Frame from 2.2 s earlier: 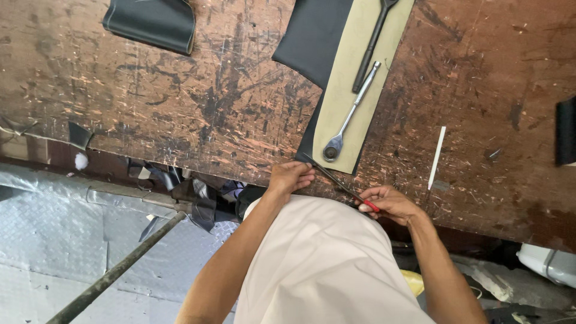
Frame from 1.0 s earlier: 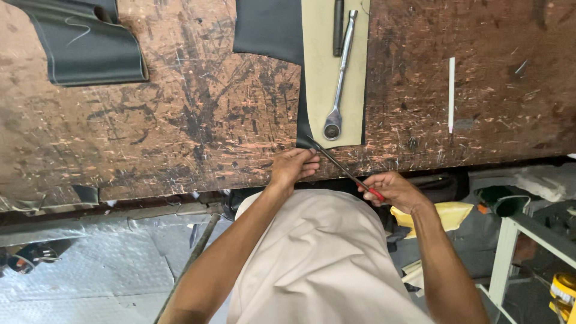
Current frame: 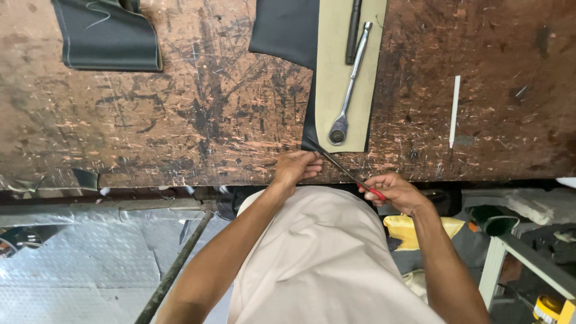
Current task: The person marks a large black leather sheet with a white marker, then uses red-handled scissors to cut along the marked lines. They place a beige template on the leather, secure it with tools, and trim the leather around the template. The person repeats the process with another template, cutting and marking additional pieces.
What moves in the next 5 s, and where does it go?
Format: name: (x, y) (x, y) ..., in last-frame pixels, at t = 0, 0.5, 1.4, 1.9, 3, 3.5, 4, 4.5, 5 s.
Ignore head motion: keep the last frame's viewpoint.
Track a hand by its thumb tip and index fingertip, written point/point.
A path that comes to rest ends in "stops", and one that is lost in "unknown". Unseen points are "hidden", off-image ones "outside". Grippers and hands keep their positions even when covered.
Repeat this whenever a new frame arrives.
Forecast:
red-handled scissors: (348, 174) (354, 169) (354, 169) (336, 182) (322, 176) (322, 165) (319, 142) (321, 121) (323, 93)
large black leather sheet: (286, 31) (286, 35) (287, 38) (287, 29) (289, 9) outside outside outside outside
left hand: (314, 154)/(318, 156) (315, 153)/(318, 156) (315, 154)/(318, 156) (314, 154)/(317, 159) (304, 148)/(307, 148) (304, 150)/(306, 150) (299, 151)/(302, 151) (294, 153)/(296, 153) (288, 158)/(291, 158)
right hand: (366, 196)/(362, 191) (376, 187)/(371, 184) (375, 185)/(370, 182) (349, 205)/(345, 202) (326, 206)/(323, 200) (323, 193)/(320, 188) (317, 173)/(315, 168) (318, 152)/(317, 148) (320, 125)/(319, 125)

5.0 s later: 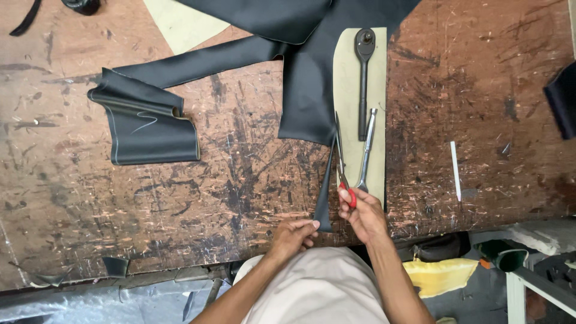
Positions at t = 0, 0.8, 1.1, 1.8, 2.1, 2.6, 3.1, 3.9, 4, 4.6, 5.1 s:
red-handled scissors: (342, 167) (336, 125) (331, 105) (317, 92) (314, 89) (314, 77) (311, 143) (374, 248) (375, 243) (382, 248) (380, 243)
large black leather sheet: (312, 56) (332, 20) (343, 9) outside (349, 1) (346, 2) outside (346, 75) stops
left hand: (316, 225)/(316, 224) (305, 230)/(307, 230) (296, 231)/(298, 231) (273, 226)/(276, 226) (263, 222)/(265, 223) (245, 208)/(247, 209) (164, 148)/(140, 137) (376, 197)/(378, 182) stops
right hand: (344, 194)/(341, 193) (336, 151)/(333, 150) (329, 129)/(327, 131) (311, 112)/(309, 113) (306, 105)/(303, 107) (305, 92)/(303, 93) (313, 168)/(309, 170) (376, 283)/(372, 274) (376, 277)/(373, 268) (384, 275)/(382, 265) (379, 268)/(377, 260)

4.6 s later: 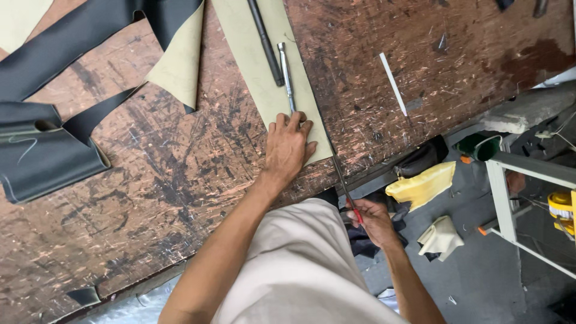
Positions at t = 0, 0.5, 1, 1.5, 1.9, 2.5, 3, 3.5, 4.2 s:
red-handled scissors: (345, 187) (341, 183) (340, 179) (339, 173) (338, 168) (333, 152) (328, 136) (323, 112) (320, 65)
left hand: (313, 146)/(308, 124) (313, 145)/(309, 122) (313, 145)/(308, 123) (313, 147)/(307, 124) (314, 146)/(308, 124) (313, 147)/(308, 123) (313, 146)/(308, 122) (307, 133)/(304, 113) outside
right hand: (352, 213)/(349, 204) (346, 208)/(343, 201) (343, 201)/(341, 193) (343, 196)/(341, 189) (340, 189)/(338, 182) (337, 179)/(335, 172) (335, 164)/(334, 159) (333, 141)/(332, 136) (336, 92)/(332, 94)

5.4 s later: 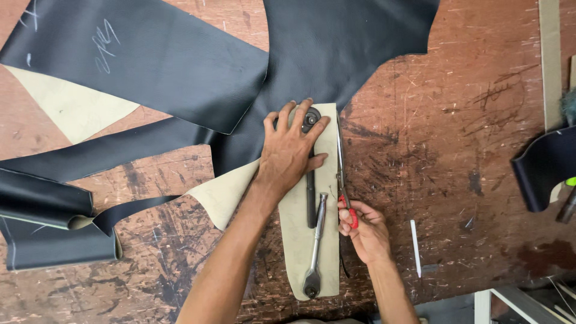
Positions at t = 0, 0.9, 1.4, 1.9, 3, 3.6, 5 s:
red-handled scissors: (341, 179) (341, 168) (357, 149) (385, 117) (378, 106) (377, 106) (380, 88)
left hand: (324, 160)/(328, 119) (325, 159)/(328, 116) (320, 153)/(328, 121) (320, 157)/(326, 126) (323, 162)/(327, 127) (334, 156)/(327, 129) (331, 161)/(327, 133)
right hand: (344, 212)/(341, 206) (343, 203)/(341, 197) (369, 186)/(366, 179) (421, 142)/(412, 131) (423, 117)/(411, 110) (422, 118)/(414, 110) (423, 90)/(410, 83)

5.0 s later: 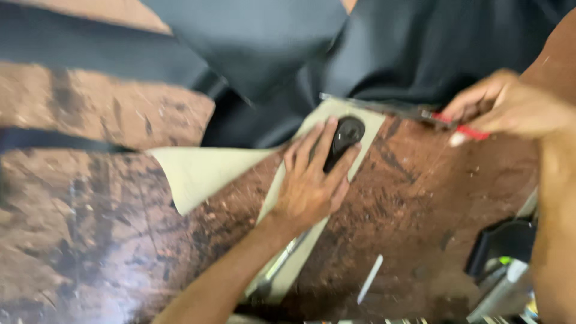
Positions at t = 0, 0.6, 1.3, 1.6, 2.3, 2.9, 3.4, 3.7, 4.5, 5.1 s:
red-handled scissors: (419, 114) (425, 78) (417, 69) (416, 54) (399, 41) (459, 206) (448, 221) stops
large black leather sheet: (373, 59) (293, 99) (299, 98) (296, 101) (318, 88) (375, 92) stops
beige-backed leather template: (306, 202) (306, 202) (306, 202) (306, 202) (306, 202) (306, 202) (306, 202) (306, 202) (306, 202) (297, 215)
black ratchet wrench: (335, 157) (335, 157) (335, 157) (335, 157) (335, 157) (320, 187) (153, 251) (139, 244) (143, 248) (143, 248)
chrome ratchet wrench: (281, 259) (281, 259) (281, 259) (281, 259) (281, 259) (281, 259) (281, 259) (289, 269) (420, 291) (420, 291)
long black leather panel: hidden hidden hidden hidden hidden hidden hidden hidden (287, 217) (266, 225)
left hand: (343, 176)/(359, 146) (346, 180)/(360, 152) (346, 173)/(359, 150) (348, 175)/(360, 149) (344, 171)/(357, 149) (335, 169)/(321, 151) (172, 219)/(148, 204) (165, 229)/(147, 214) (246, 239)/(244, 227) (245, 235)/(248, 225)
right hand: (457, 139)/(445, 124) (469, 113)/(450, 105) (455, 97)/(441, 91) (456, 92)/(445, 86) (450, 79)/(445, 72) (441, 227)/(454, 230) (283, 270)/(297, 268) (279, 274)/(285, 272) (328, 279)/(337, 261) (289, 266)/(294, 244)

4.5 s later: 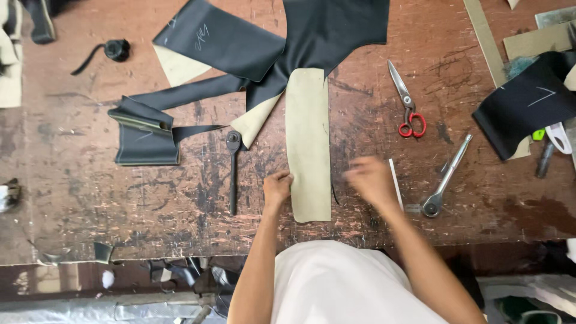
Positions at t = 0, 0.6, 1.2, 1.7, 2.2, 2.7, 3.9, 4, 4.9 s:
beige-backed leather template: (309, 146) (308, 136) (355, 144) (357, 138) (357, 138) (357, 138) (357, 138) (357, 138) (327, 135)
white marker: (396, 184) (396, 184) (396, 184) (400, 180) (342, 139) (322, 129) (323, 148) (322, 154) (333, 155)
long black leather panel: (309, 148) (299, 159) (308, 146) (309, 145) (309, 145) (309, 145) (309, 145) (309, 145) (308, 114)
left hand: (291, 174)/(289, 170) (290, 172)/(292, 170) (289, 175)/(291, 172) (291, 186)/(280, 175) (301, 148)/(297, 123) (303, 148)/(303, 111) (298, 163)/(305, 117) (298, 166)/(305, 121) (324, 179)/(319, 155)
right hand: (349, 174)/(352, 164) (313, 165)/(312, 152) (373, 174)/(380, 162) (397, 193)/(405, 185) (328, 135)/(327, 131) (312, 126)/(312, 124) (313, 143)/(314, 142) (311, 151)/(311, 147) (328, 168)/(327, 163)

